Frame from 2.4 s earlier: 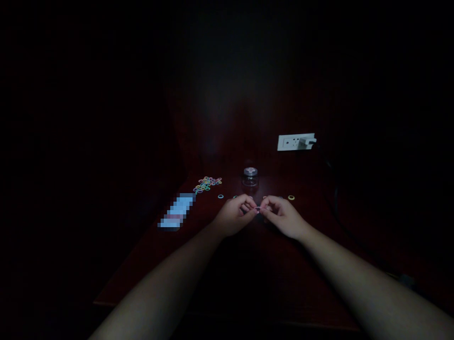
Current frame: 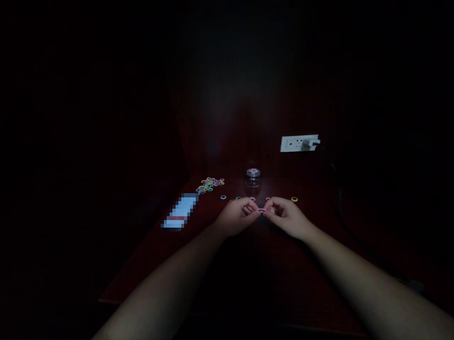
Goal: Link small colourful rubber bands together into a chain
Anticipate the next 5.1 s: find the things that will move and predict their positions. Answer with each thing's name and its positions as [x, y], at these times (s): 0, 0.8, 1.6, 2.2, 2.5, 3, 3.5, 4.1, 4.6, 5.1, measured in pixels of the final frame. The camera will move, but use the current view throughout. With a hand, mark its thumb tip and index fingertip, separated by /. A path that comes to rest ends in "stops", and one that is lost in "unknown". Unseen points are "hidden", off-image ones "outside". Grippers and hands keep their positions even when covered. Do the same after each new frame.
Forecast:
right hand: [263, 213]/[266, 214] [262, 213]/[266, 214] [265, 216]/[268, 215] [266, 215]/[269, 215] [264, 214]/[266, 214] [263, 210]/[267, 214] [263, 208]/[265, 211] [267, 205]/[268, 208] [263, 209]/[263, 212] [263, 207]/[263, 212]

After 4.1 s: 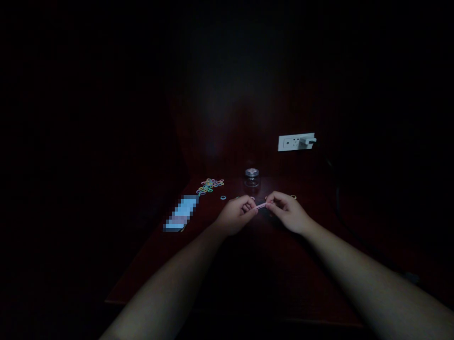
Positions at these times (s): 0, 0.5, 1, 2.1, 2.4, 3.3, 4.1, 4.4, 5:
left hand: [258, 211]/[256, 212] [260, 211]/[259, 211] [260, 212]/[259, 212] [260, 210]/[259, 210] [260, 210]/[260, 211] [261, 209]/[260, 208] [261, 215]/[262, 204] [259, 210]/[262, 207] [261, 210]/[259, 210]
right hand: [265, 203]/[267, 207] [262, 207]/[262, 211] [262, 206]/[263, 211] [261, 205]/[261, 208] [261, 206]/[261, 210] [261, 210]/[263, 211] [264, 213]/[265, 214] [263, 213]/[266, 214] [260, 214]/[262, 214]

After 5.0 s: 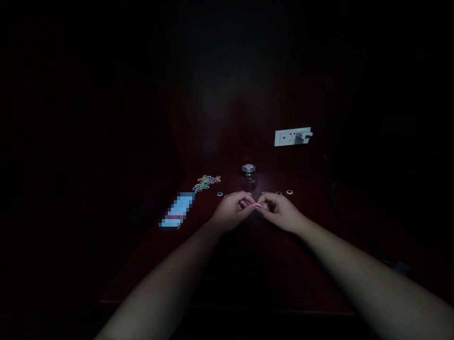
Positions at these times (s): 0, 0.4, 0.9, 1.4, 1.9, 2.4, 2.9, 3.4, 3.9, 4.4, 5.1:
left hand: [257, 206]/[255, 206] [258, 207]/[254, 205] [256, 212]/[256, 210] [256, 206]/[255, 207] [253, 207]/[252, 208] [254, 208]/[254, 209] [253, 208]/[253, 208] [251, 216]/[251, 216] [256, 210]/[254, 210] [252, 208]/[252, 209] [256, 206]/[253, 206]

